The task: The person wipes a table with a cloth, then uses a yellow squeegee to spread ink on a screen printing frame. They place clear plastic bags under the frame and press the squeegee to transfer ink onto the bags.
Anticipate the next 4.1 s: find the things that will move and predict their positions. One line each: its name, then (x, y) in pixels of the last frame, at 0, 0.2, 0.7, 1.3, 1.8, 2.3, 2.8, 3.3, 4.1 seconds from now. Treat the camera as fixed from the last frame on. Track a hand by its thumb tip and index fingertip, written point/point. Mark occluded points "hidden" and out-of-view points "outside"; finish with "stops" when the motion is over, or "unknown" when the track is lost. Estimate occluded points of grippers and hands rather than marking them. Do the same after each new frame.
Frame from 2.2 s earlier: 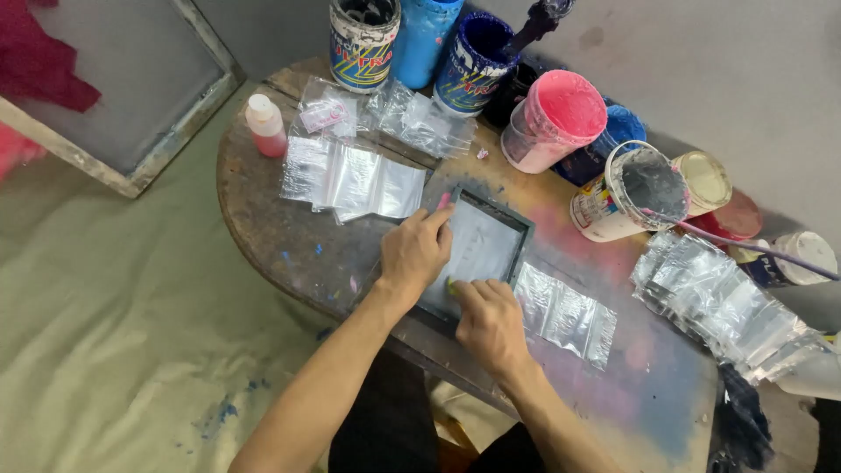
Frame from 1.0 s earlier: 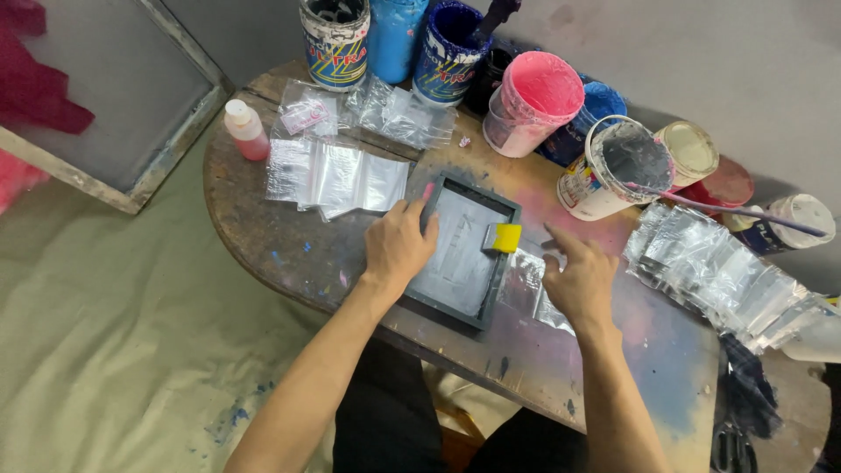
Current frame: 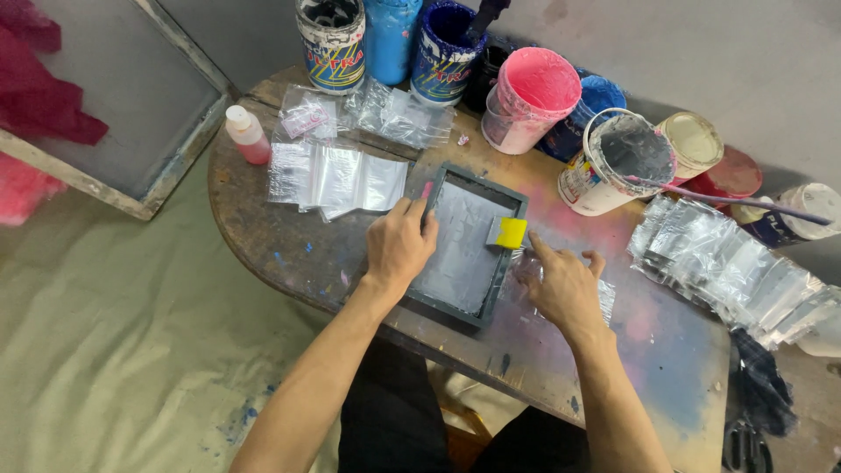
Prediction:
small dark screen printing frame: (461, 244) (462, 244) (466, 243) (465, 242) (471, 243) (588, 310) (675, 377) (678, 370) (685, 374)
left hand: (429, 214)/(423, 205) (429, 213)/(424, 205) (429, 213)/(425, 203) (429, 213)/(426, 203) (435, 215)/(431, 206) (555, 267)/(546, 261) (644, 334)/(632, 331) (657, 341)/(637, 336) (569, 265)/(556, 271)
right hand: (526, 280)/(531, 234) (528, 281)/(530, 234) (528, 281)/(532, 236) (524, 278)/(530, 237) (534, 281)/(547, 245) (662, 339)/(645, 325) (741, 397)/(725, 398) (737, 392)/(724, 389) (649, 309)/(652, 308)

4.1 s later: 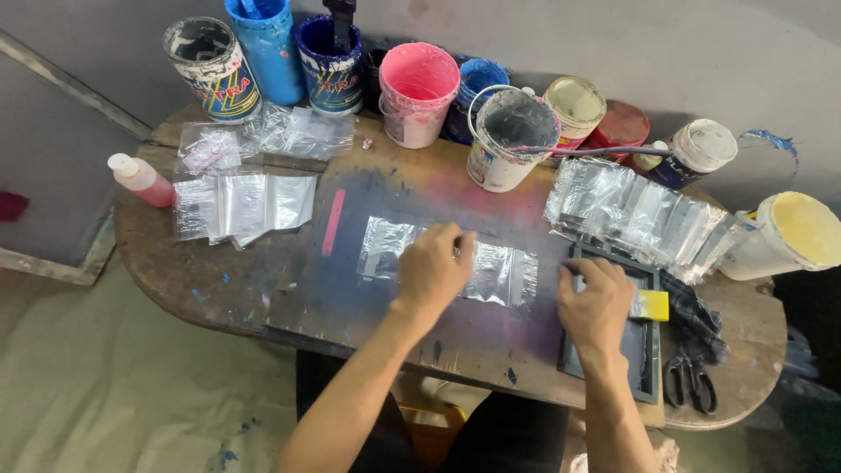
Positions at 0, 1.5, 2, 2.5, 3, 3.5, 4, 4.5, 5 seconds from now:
strip of clear plastic bags with gray print: (453, 263) (445, 260) (454, 257) (511, 239) (608, 248) (671, 222) (656, 217) (659, 221) (639, 217)
dark checked cloth: (694, 319) (694, 319) (694, 319) (694, 319) (694, 319) (694, 319) (694, 319) (694, 319) (739, 311)
left hand: (472, 242)/(463, 249) (369, 221)/(371, 222) (370, 212)/(372, 214) (416, 194)/(421, 178) (511, 200)/(516, 203) (589, 170)/(600, 166) (589, 171)/(592, 161) (611, 206)/(621, 188) (727, 322)/(735, 287)
right hand: (561, 268)/(563, 266) (546, 262)/(546, 257) (545, 258)/(552, 251) (621, 246)/(623, 230) (717, 253)/(712, 249) (784, 245)/(772, 233) (747, 233)/(742, 220) (716, 278)/(723, 275) (774, 333)/(773, 313)

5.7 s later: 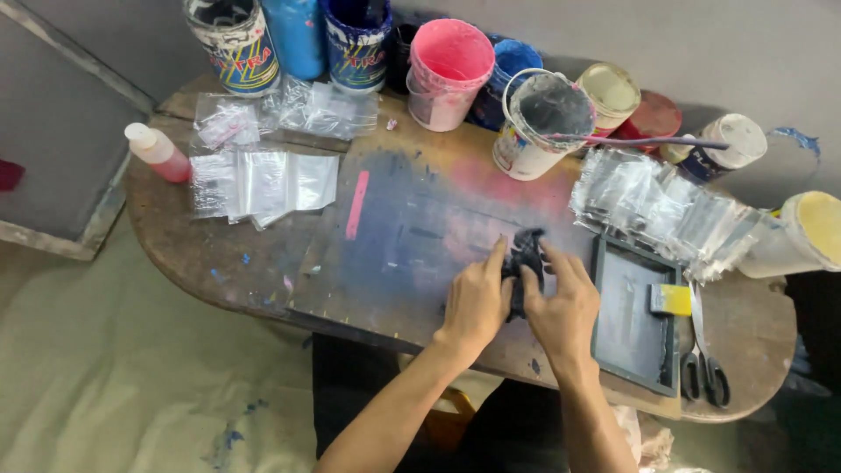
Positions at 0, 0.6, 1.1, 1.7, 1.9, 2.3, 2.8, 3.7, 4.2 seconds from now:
dark checked cloth: (524, 267) (495, 245) (481, 254) (447, 260) (424, 225) (400, 234) (397, 237) (398, 269) (457, 285)
left hand: (507, 280)/(501, 241) (485, 198)/(486, 179) (422, 168)/(420, 157) (394, 149)/(392, 141) (392, 150)/(390, 141) (394, 146)/(390, 139) (389, 145)/(384, 138) (404, 148)/(399, 143) (404, 151)/(402, 145)
right hand: (528, 268)/(542, 243) (484, 260)/(493, 251) (474, 275)/(484, 264) (440, 284)/(447, 272) (417, 245)/(427, 235) (394, 253)/(402, 241) (392, 261)/(399, 250) (407, 297)/(401, 274) (455, 307)/(459, 288)

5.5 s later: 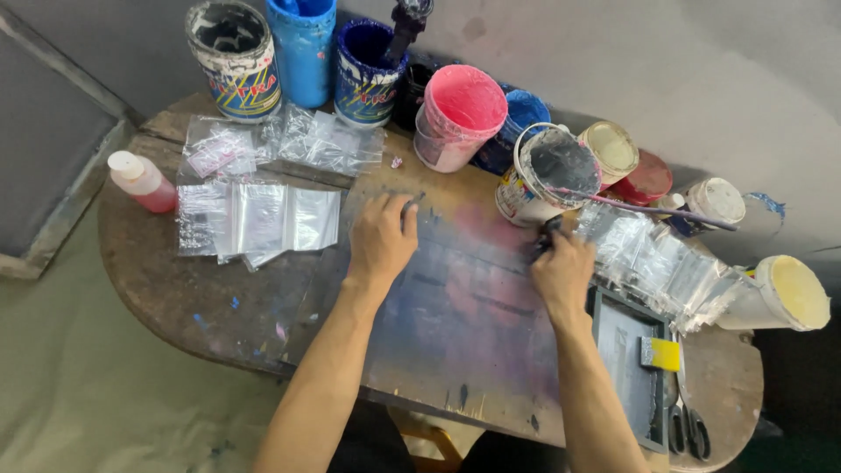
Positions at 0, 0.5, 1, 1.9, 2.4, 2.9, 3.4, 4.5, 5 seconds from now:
dark checked cloth: (547, 238) (464, 235) (417, 219) (422, 359) (503, 309) (549, 311) (548, 303) (744, 390) (733, 401)
left hand: (412, 206)/(408, 203) (405, 203)/(405, 199) (378, 191)/(383, 190) (419, 206)/(422, 208) (482, 235)/(481, 237) (547, 284)/(523, 300) (547, 281)/(529, 293) (730, 420)/(696, 421) (423, 237)/(418, 237)
right hand: (552, 252)/(548, 236) (478, 251)/(471, 228) (454, 235)/(423, 215) (425, 361)/(403, 351) (518, 325)/(500, 310) (534, 309)/(541, 292) (530, 319)/(534, 298) (736, 383)/(737, 380) (435, 265)/(427, 252)

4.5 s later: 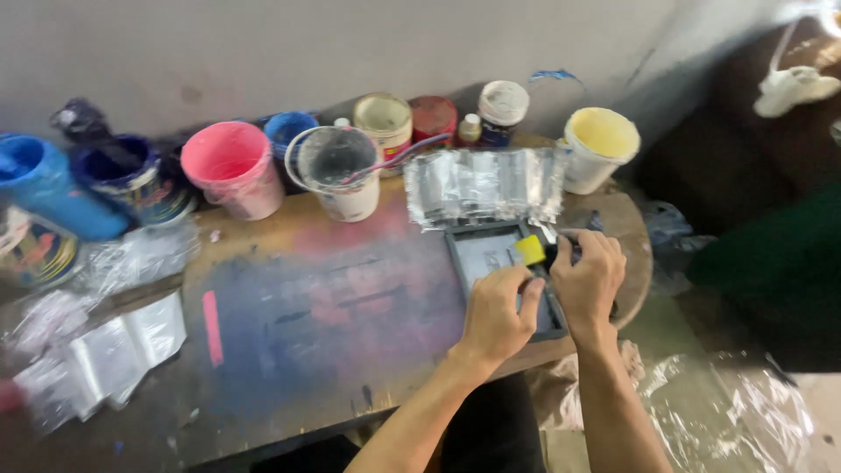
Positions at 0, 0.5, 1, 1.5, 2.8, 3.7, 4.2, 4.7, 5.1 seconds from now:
dark checked cloth: (559, 246) (548, 266) stops
strip of clear plastic bags: (105, 357) (105, 357) (105, 357) (105, 357) (160, 327) (167, 329) (194, 325) (278, 300) (286, 297)
strip of clear plastic bags: hidden hidden hidden hidden hidden hidden (81, 380) (133, 356) (151, 347)
left hand: (545, 280)/(530, 295) (247, 284)/(241, 287) (188, 333)/(182, 335) (194, 324)/(190, 326) (200, 318)/(137, 340) (202, 329)/(168, 304) (244, 301)/(250, 277) (260, 302)/(240, 279) (279, 303)/(254, 284)
right hand: (563, 241)/(562, 238) (280, 298)/(271, 291) (200, 297)/(204, 303) (198, 300)/(195, 300) (246, 302)/(206, 279) (238, 290)/(223, 268) (265, 257)/(272, 252) (350, 262)/(337, 259) (336, 289)/(354, 252)

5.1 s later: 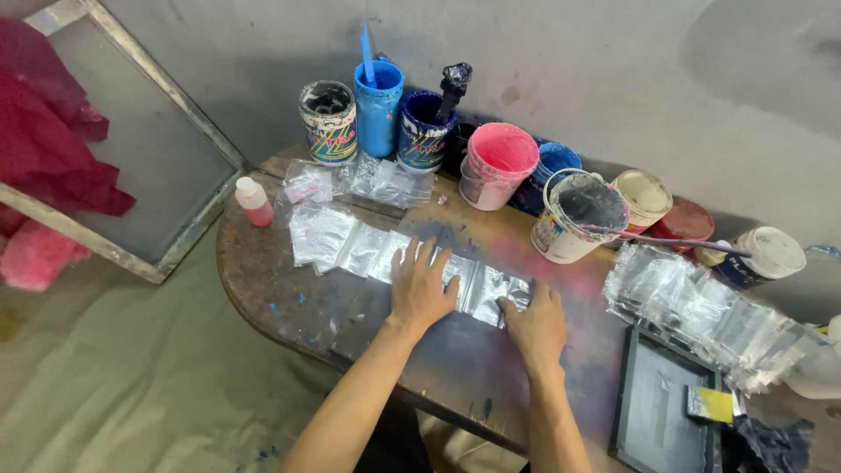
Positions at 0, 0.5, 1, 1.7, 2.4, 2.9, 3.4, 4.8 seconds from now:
strip of clear plastic bags: (460, 280) (490, 302) (504, 309) (512, 312) (521, 308) (518, 302) (519, 301) (519, 292)
left hand: (455, 280)/(448, 253) (457, 275)/(442, 246) (440, 268)/(439, 246) (404, 258)/(405, 236) (450, 273)/(449, 269) (449, 261)/(448, 238) (457, 262)/(456, 258) (455, 249)/(446, 258)
right hand: (502, 302)/(533, 283) (560, 333)/(588, 301) (600, 352)/(612, 321) (596, 350)/(603, 319) (595, 334)/(595, 323) (584, 323)/(587, 322) (589, 326)/(592, 324) (598, 322)/(592, 342)

